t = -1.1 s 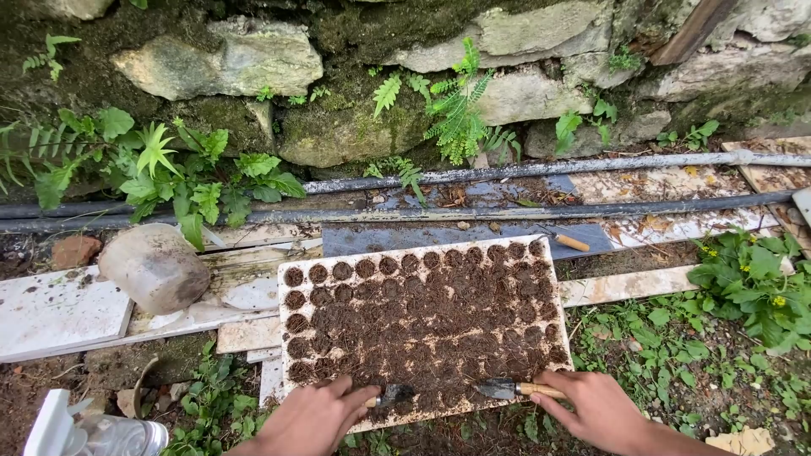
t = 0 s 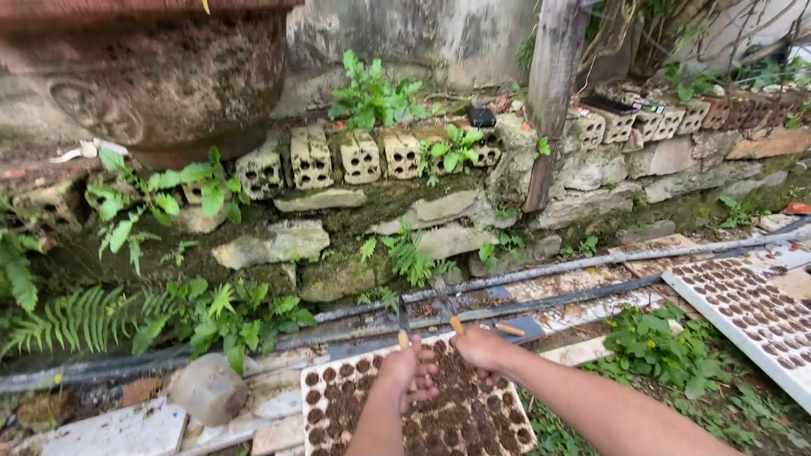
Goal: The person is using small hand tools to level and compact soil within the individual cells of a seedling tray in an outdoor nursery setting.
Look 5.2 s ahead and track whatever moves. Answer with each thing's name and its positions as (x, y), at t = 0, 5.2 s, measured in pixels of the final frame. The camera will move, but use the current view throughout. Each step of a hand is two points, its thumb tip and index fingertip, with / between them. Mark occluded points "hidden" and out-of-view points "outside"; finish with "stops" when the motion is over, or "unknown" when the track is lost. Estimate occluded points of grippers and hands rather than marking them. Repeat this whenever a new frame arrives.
wide-blade mini trowel with wooden handle: (403, 329) outside
narrow-blade mini trowel with wooden handle: (452, 317) outside
left hand: (418, 339)/(435, 357) outside
right hand: (454, 340)/(466, 331) outside

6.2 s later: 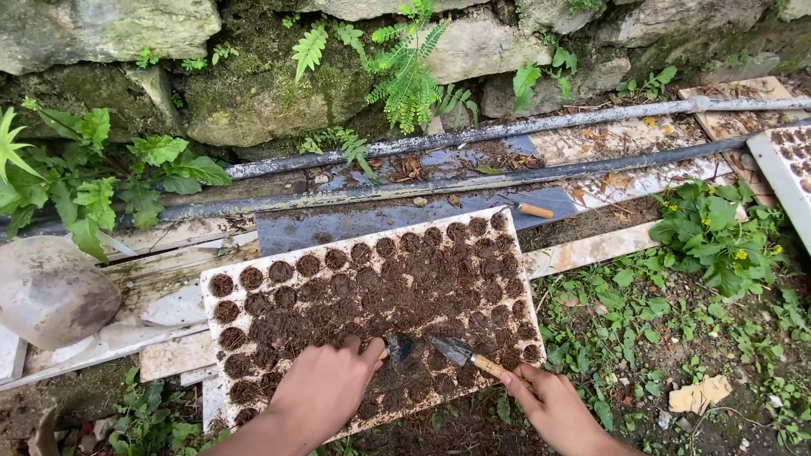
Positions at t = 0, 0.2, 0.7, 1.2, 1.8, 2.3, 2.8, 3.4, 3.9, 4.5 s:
wide-blade mini trowel with wooden handle: (384, 352) (383, 352) (387, 353) (386, 352) (389, 354) (382, 356) (377, 396) outside (281, 427) (306, 455)
narrow-blade mini trowel with wooden handle: (476, 360) (478, 361) (470, 363) (474, 354) (483, 357) (482, 347) (475, 347) (480, 345) (474, 358) (477, 412)
left hand: (329, 377)/(366, 353) (329, 375)/(368, 349) (346, 372)/(371, 350) (338, 375)/(374, 349) (342, 374)/(371, 352) (336, 376)/(364, 354) (365, 412)/(356, 403) outside (257, 454)/(265, 430) outside
right hand: (506, 384)/(506, 395) (510, 380)/(519, 401) (498, 386)/(499, 401) (505, 373)/(507, 382) (519, 375)/(521, 392) (517, 368)/(518, 382) (510, 362)/(513, 366) (514, 365)/(519, 370) (505, 379)/(516, 373) (507, 423)/(514, 417)

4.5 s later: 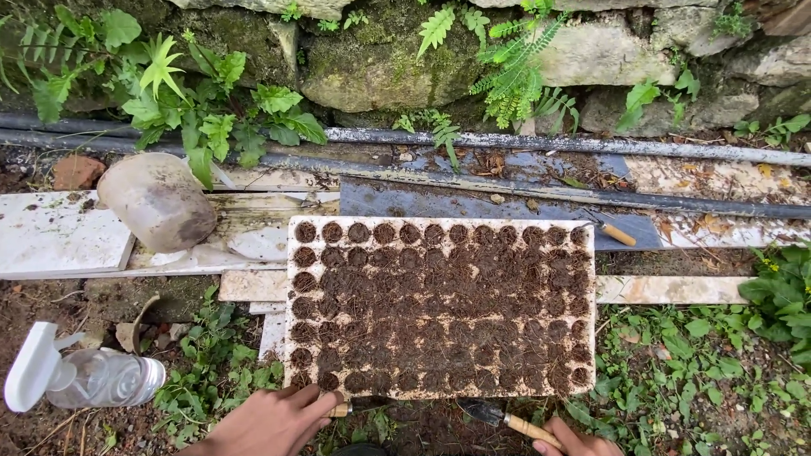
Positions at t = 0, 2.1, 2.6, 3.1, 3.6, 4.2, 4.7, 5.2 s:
wide-blade mini trowel with wooden handle: (347, 408) (335, 406) (318, 432) (322, 413) (320, 401) (325, 398) (326, 398) (320, 395)
narrow-blade mini trowel with wooden handle: (508, 419) (488, 427) (412, 400) (420, 396) (422, 394) (424, 397) (435, 403) (446, 410)
left hand: (315, 428)/(327, 408) (322, 411)/(322, 409) (302, 440)/(304, 434) (299, 422)/(305, 421) (299, 410)/(305, 402) stops
right hand: (537, 439)/(546, 436) (516, 446)/(527, 448) (440, 418)/(445, 438) (447, 405)/(456, 434) stops

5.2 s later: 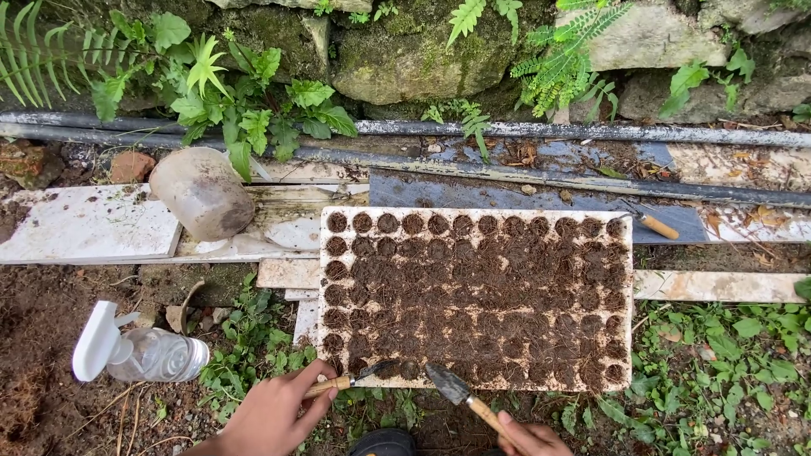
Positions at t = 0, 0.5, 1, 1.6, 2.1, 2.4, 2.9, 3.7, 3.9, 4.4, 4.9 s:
wide-blade mini trowel with wooden handle: (348, 380) (380, 303) (381, 296) (401, 318) (423, 309) (433, 304) (427, 301) stops
narrow-blade mini trowel with wooden handle: (471, 402) (546, 286) (549, 321) (547, 330) (545, 315) (539, 316) (533, 316) (541, 316) (536, 320) stops
left hand: (332, 391)/(337, 383) (351, 303)/(352, 306) (351, 299)/(361, 294) (393, 321)/(383, 307) (410, 310)/(406, 302) (418, 305)/(413, 298) (413, 303)/(409, 294) stops
right hand: (512, 412)/(515, 453) (580, 310)/(576, 290) (575, 343)/(576, 337) (571, 346)/(576, 345) (567, 331)/(574, 332) (556, 332)/(565, 330) (545, 332)/(556, 333) (558, 331)/(557, 326) (551, 331)/(555, 326) stops

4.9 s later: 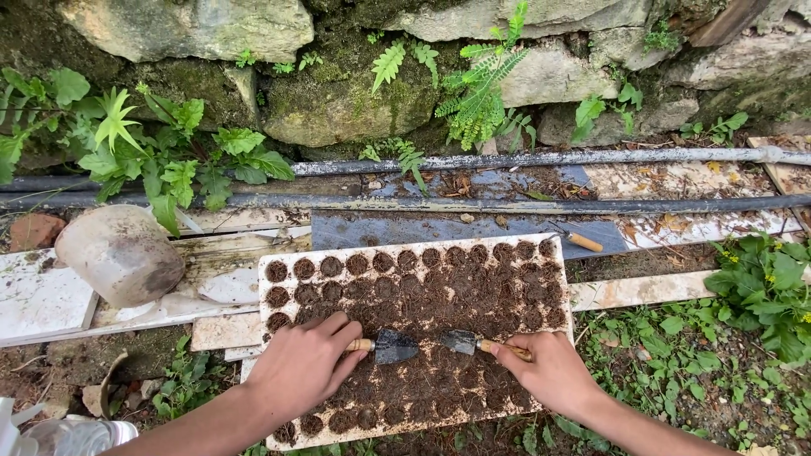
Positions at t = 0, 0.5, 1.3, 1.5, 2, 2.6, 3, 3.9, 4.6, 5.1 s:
wide-blade mini trowel with wooden handle: (373, 345) (383, 327) (377, 328) (375, 319) (393, 292) (398, 296) (388, 302) (376, 315) stops
narrow-blade mini trowel with wooden handle: (482, 345) (480, 342) (472, 308) (468, 317) (474, 305) (478, 318) (478, 315) (459, 304) (457, 298) (456, 297)
left hand: (357, 347)/(351, 340) (372, 329)/(365, 324) (368, 334)/(362, 317) (366, 325)/(357, 309) (379, 303)/(374, 291) (358, 304)/(373, 298) (365, 309)/(364, 303) (360, 324)/(354, 312) (360, 324)/(359, 306) (357, 320)/(347, 312)
right hand: (497, 355)/(502, 348) (496, 352)/(499, 345) (484, 319)/(491, 319) (482, 323)/(489, 325) (490, 313)/(493, 309) (489, 324)/(492, 331) (490, 322)/(494, 320) (477, 328)/(479, 323) (474, 313)/(474, 307) (474, 312)/(475, 300)

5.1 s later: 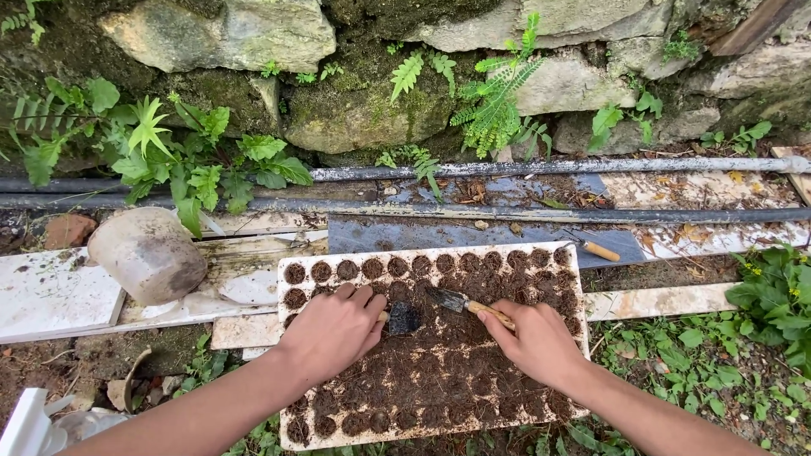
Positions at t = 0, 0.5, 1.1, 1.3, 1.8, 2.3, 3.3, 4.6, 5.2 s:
wide-blade mini trowel with wooden handle: (387, 317) (400, 301) (399, 293) (401, 293) (401, 292) (400, 293) (429, 287) (411, 299) (420, 313)
narrow-blade mini trowel with wooden handle: (470, 305) (494, 315) (497, 321) (491, 318) (498, 315) (515, 313) (516, 319) (508, 339) (500, 317)
left hand: (373, 325)/(363, 318) (392, 306)/(384, 291) (366, 296)/(385, 285) (366, 297)/(384, 287) (361, 297)/(383, 287) (383, 298)/(377, 297) (384, 294)/(402, 290) (403, 305)/(393, 292) (402, 314)/(402, 310)
right hand: (488, 321)/(490, 309) (511, 329)/(512, 319) (514, 331)/(516, 323) (508, 329)/(509, 320) (509, 324)/(516, 319) (534, 322)/(537, 339) (533, 340)/(526, 316) (528, 353)/(519, 333) (510, 317)/(503, 317)

